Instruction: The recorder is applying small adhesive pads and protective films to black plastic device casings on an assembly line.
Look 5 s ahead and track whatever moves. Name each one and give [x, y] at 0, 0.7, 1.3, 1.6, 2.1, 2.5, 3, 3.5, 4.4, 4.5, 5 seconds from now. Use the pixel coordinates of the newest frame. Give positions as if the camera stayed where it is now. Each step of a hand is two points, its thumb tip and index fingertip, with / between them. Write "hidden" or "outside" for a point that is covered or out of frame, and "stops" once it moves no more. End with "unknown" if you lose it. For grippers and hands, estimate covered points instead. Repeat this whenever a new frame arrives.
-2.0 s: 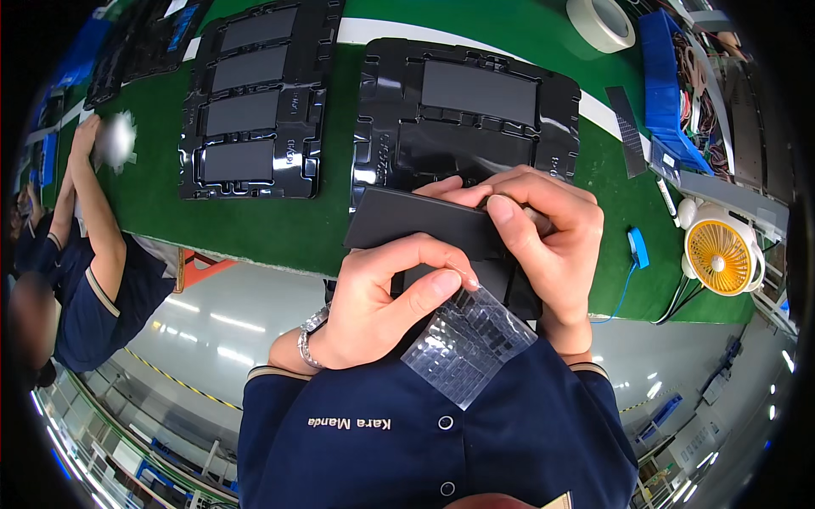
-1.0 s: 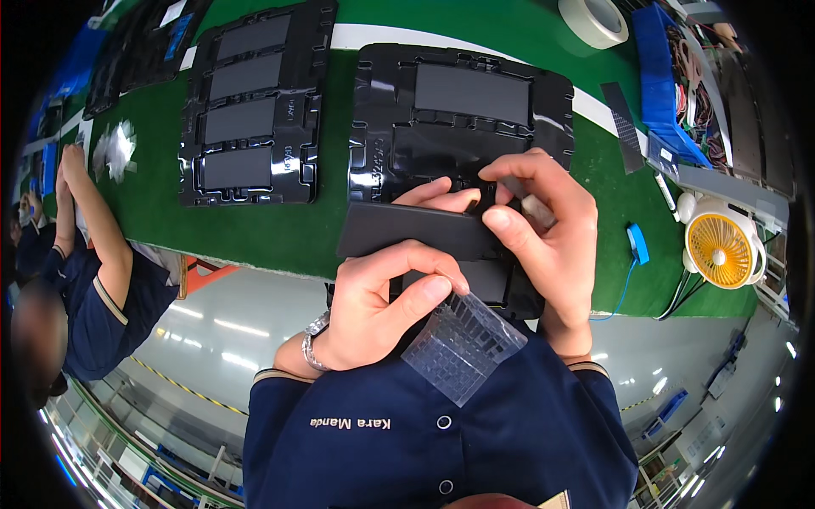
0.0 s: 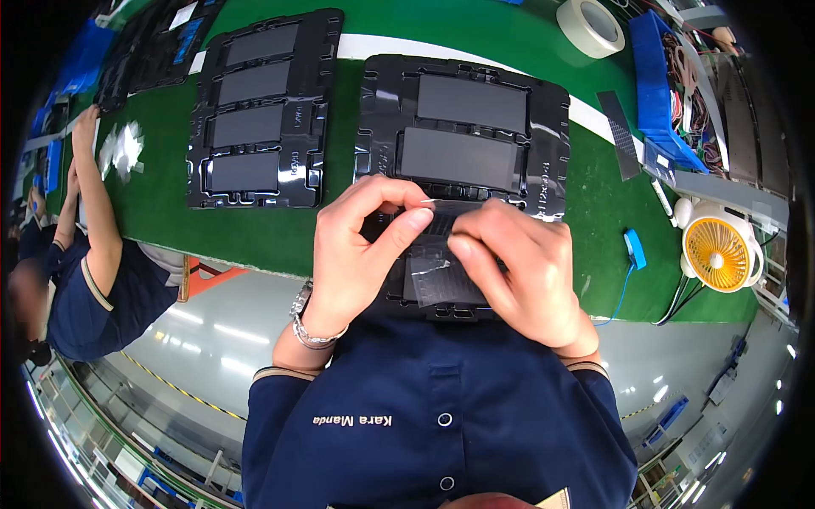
clear sheet of black adhesive pads: [443, 255] [443, 272] [453, 185] [465, 166] [473, 182] [424, 301] [410, 325] [431, 337] [433, 340] [434, 341] [436, 328]
black rectangular device panel: [472, 102] [472, 102] [472, 102] [472, 102] [480, 112] [439, 164] [427, 207] [424, 215] stops
left hand: [425, 213]/[420, 205] [436, 225]/[438, 216] [439, 137]/[442, 139] [446, 120]/[456, 117] [447, 143]/[458, 139] [443, 237]/[443, 243] [434, 254]/[447, 258] [449, 267]/[460, 274] [449, 266]/[457, 276] [449, 267]/[457, 278] [449, 264]/[453, 271]
right hand: [453, 242]/[467, 236] [454, 231]/[468, 228] [526, 205]/[535, 212] [560, 162]/[565, 171] [513, 121]/[521, 123] [499, 188]/[511, 193] [508, 182]/[503, 182] [484, 189]/[481, 188] [484, 190]/[478, 190] [483, 191]/[479, 187] [478, 188]/[479, 173]

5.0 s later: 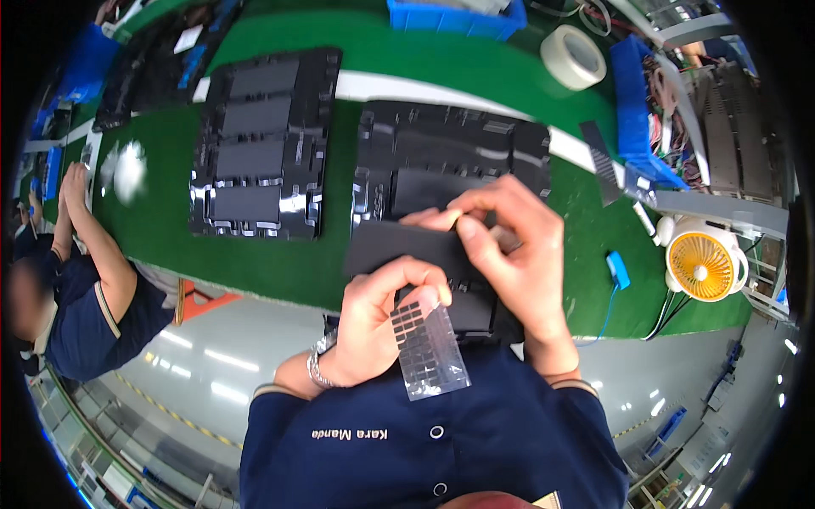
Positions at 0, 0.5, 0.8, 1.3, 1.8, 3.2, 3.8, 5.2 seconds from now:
clear sheet of black adhesive pads: [428, 349] [429, 337] [381, 313] [420, 284] [422, 274] [312, 262] [202, 172] [231, 163]
black rectangular device panel: [436, 190] [436, 190] [436, 190] [436, 190] [436, 190] [436, 194] [243, 115] [250, 113]
black rectangular device panel: [418, 249] [426, 243] [489, 156] [456, 141] [457, 142] [447, 128] [249, 73] [255, 74]
black four-slot plastic tray: [446, 221] [446, 221] [446, 221] [446, 221] [446, 221] [423, 228] [245, 138] [257, 139]
left hand: [438, 291]/[442, 298] [437, 281]/[442, 289] [377, 256]/[385, 264] [388, 258]/[422, 230] [386, 257]/[403, 249] [330, 217]/[346, 209] [209, 152]/[214, 141] [208, 162]/[207, 152]
right hand: [464, 223]/[465, 209] [473, 245]/[478, 223] [527, 159]/[526, 147] [501, 135]/[500, 120] [505, 175]/[516, 157] [576, 177]/[570, 164] [575, 174]/[563, 161] [553, 176]/[540, 166]

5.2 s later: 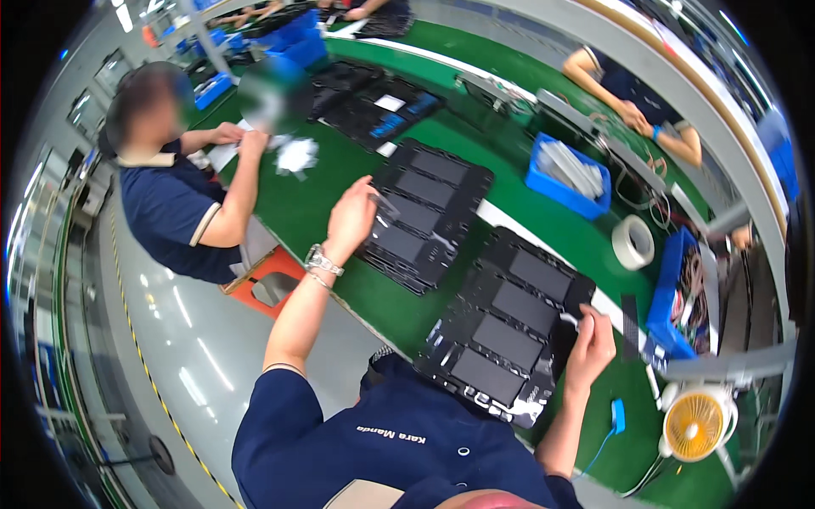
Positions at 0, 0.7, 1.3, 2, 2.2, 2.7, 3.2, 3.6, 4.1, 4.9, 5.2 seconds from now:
clear sheet of black adhesive pads: [383, 211] [365, 217] [488, 334] [480, 355] [479, 362] [477, 361] [475, 359] [476, 360] [469, 363] [457, 369] [469, 383]
black rectangular device panel: [485, 377] [485, 377] [485, 377] [485, 377] [485, 377] [485, 377] [485, 377] [485, 377] [485, 377] [504, 358] [520, 332]
left hand: [369, 198]/[372, 191] [360, 199]/[363, 196] [477, 292]/[482, 292] [504, 357]/[506, 342] [506, 350]/[508, 344] [506, 349]/[510, 342] [499, 350]/[501, 344] [501, 353]/[503, 345] [465, 381]/[464, 375] [465, 368]/[467, 362] [483, 372]/[487, 373]
right hand: [592, 316]/[586, 308] [584, 321]/[582, 313] [509, 347]/[524, 316] [513, 348]/[518, 345] [525, 341]/[528, 340] [515, 348]/[520, 347] [508, 351]/[516, 348] [508, 355]/[517, 358] [538, 370]/[541, 373] [530, 373]/[534, 375] [547, 354]/[545, 356]

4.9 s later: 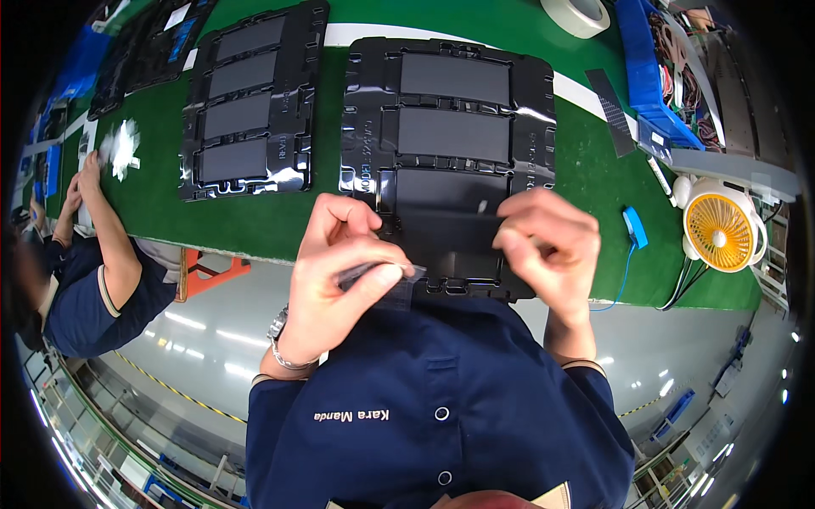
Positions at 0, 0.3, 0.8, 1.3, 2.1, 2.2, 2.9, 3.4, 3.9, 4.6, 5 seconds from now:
clear sheet of black adhesive pads: [388, 282] [410, 306] [425, 317] [433, 313] hidden hidden [424, 303] [378, 275] [406, 284] [419, 284] [415, 280]
black rectangular device panel: [448, 234] [432, 196] [403, 229] [408, 238] [407, 240] [407, 240] [417, 232] [444, 259] [457, 263] stops
left hand: [398, 276]/[397, 263] [421, 281]/[431, 273] [438, 275]/[451, 274] [446, 282]/[455, 279] unknown
right hand: [499, 236]/[507, 236] [514, 212]/[511, 211] [517, 196]/[508, 195] [475, 209]/[468, 208] [470, 210]/[463, 209] [469, 210]/[463, 209] [462, 244]/[470, 218] [480, 258]/[489, 236] [462, 286]/[479, 274] [456, 241]/[471, 243] [452, 243]/[463, 243]

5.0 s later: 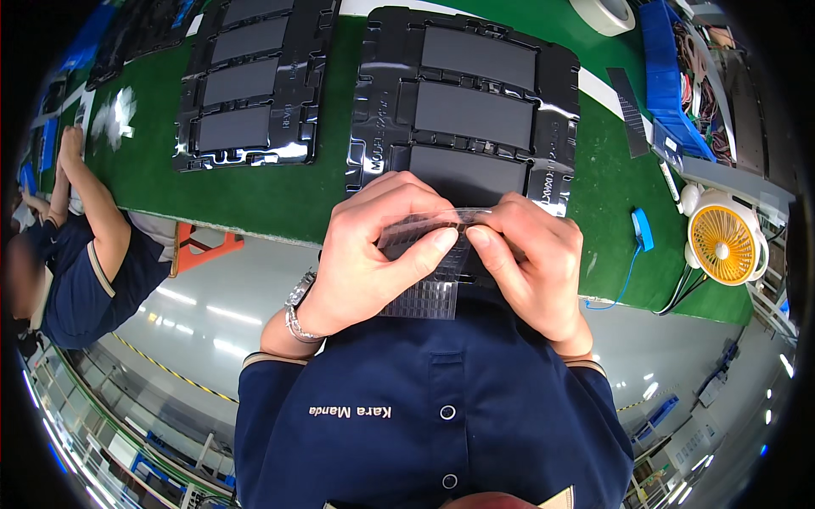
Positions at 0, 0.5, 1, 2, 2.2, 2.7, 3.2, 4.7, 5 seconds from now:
clear sheet of black adhesive pads: [427, 265] [427, 267] [428, 265] [449, 241] [455, 235] [430, 258] [466, 287] stops
black rectangular device panel: [467, 173] [467, 173] [467, 173] [467, 173] [486, 181] [508, 140] [455, 189] [443, 197] [443, 198]
left hand: [448, 236]/[446, 219] [453, 237]/[451, 222] [453, 236]/[448, 219] [447, 201]/[446, 192] [449, 205]/[452, 196] [440, 234]/[436, 219] [454, 245]/[470, 239] [472, 252]/[474, 243] [471, 254]/[472, 243]
right hand: [469, 228]/[480, 229] [468, 229]/[488, 236] [466, 228]/[483, 234] [527, 185]/[534, 191] [516, 180]/[525, 185] [544, 178]/[551, 184] [522, 208]/[522, 207] [503, 171]/[502, 173] [502, 171]/[502, 173]

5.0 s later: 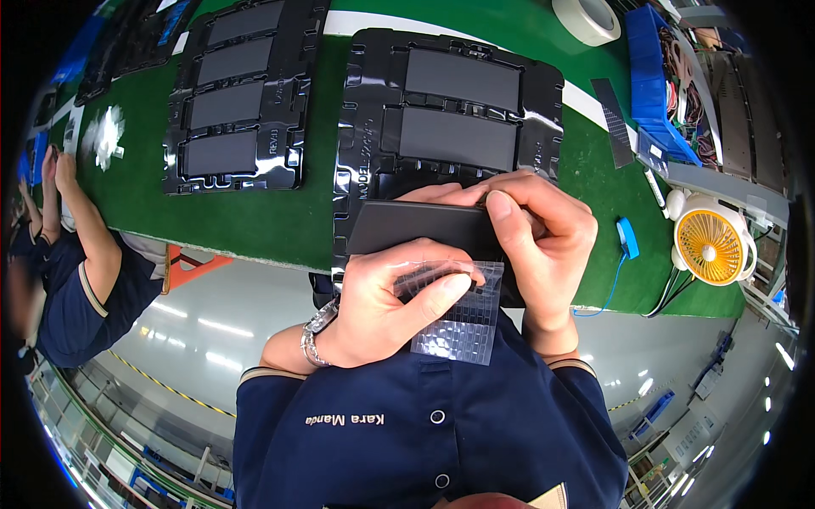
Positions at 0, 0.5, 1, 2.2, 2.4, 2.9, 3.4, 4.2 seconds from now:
clear sheet of black adhesive pads: [456, 312] [453, 307] [388, 328] [412, 295] [412, 295] [414, 294] [442, 188] [433, 310]
black rectangular device panel: [427, 230] [428, 234] [466, 206] [456, 204] stops
black rectangular device panel: [458, 139] [458, 139] [458, 139] [458, 139] [458, 139] [458, 139] [458, 139] [429, 200]
left hand: [456, 279]/[457, 267] [457, 278]/[461, 269] [387, 328]/[376, 324] [432, 267]/[427, 256] [434, 270]/[427, 261] [436, 265]/[432, 255] [437, 159]/[435, 152] [436, 271]/[449, 266]
right hand: [485, 198]/[485, 200] [485, 207]/[505, 172] [503, 198]/[509, 180] [454, 259]/[468, 258] [451, 258]/[466, 259] [454, 252]/[473, 258] [531, 198]/[535, 207] [490, 234]/[503, 235]

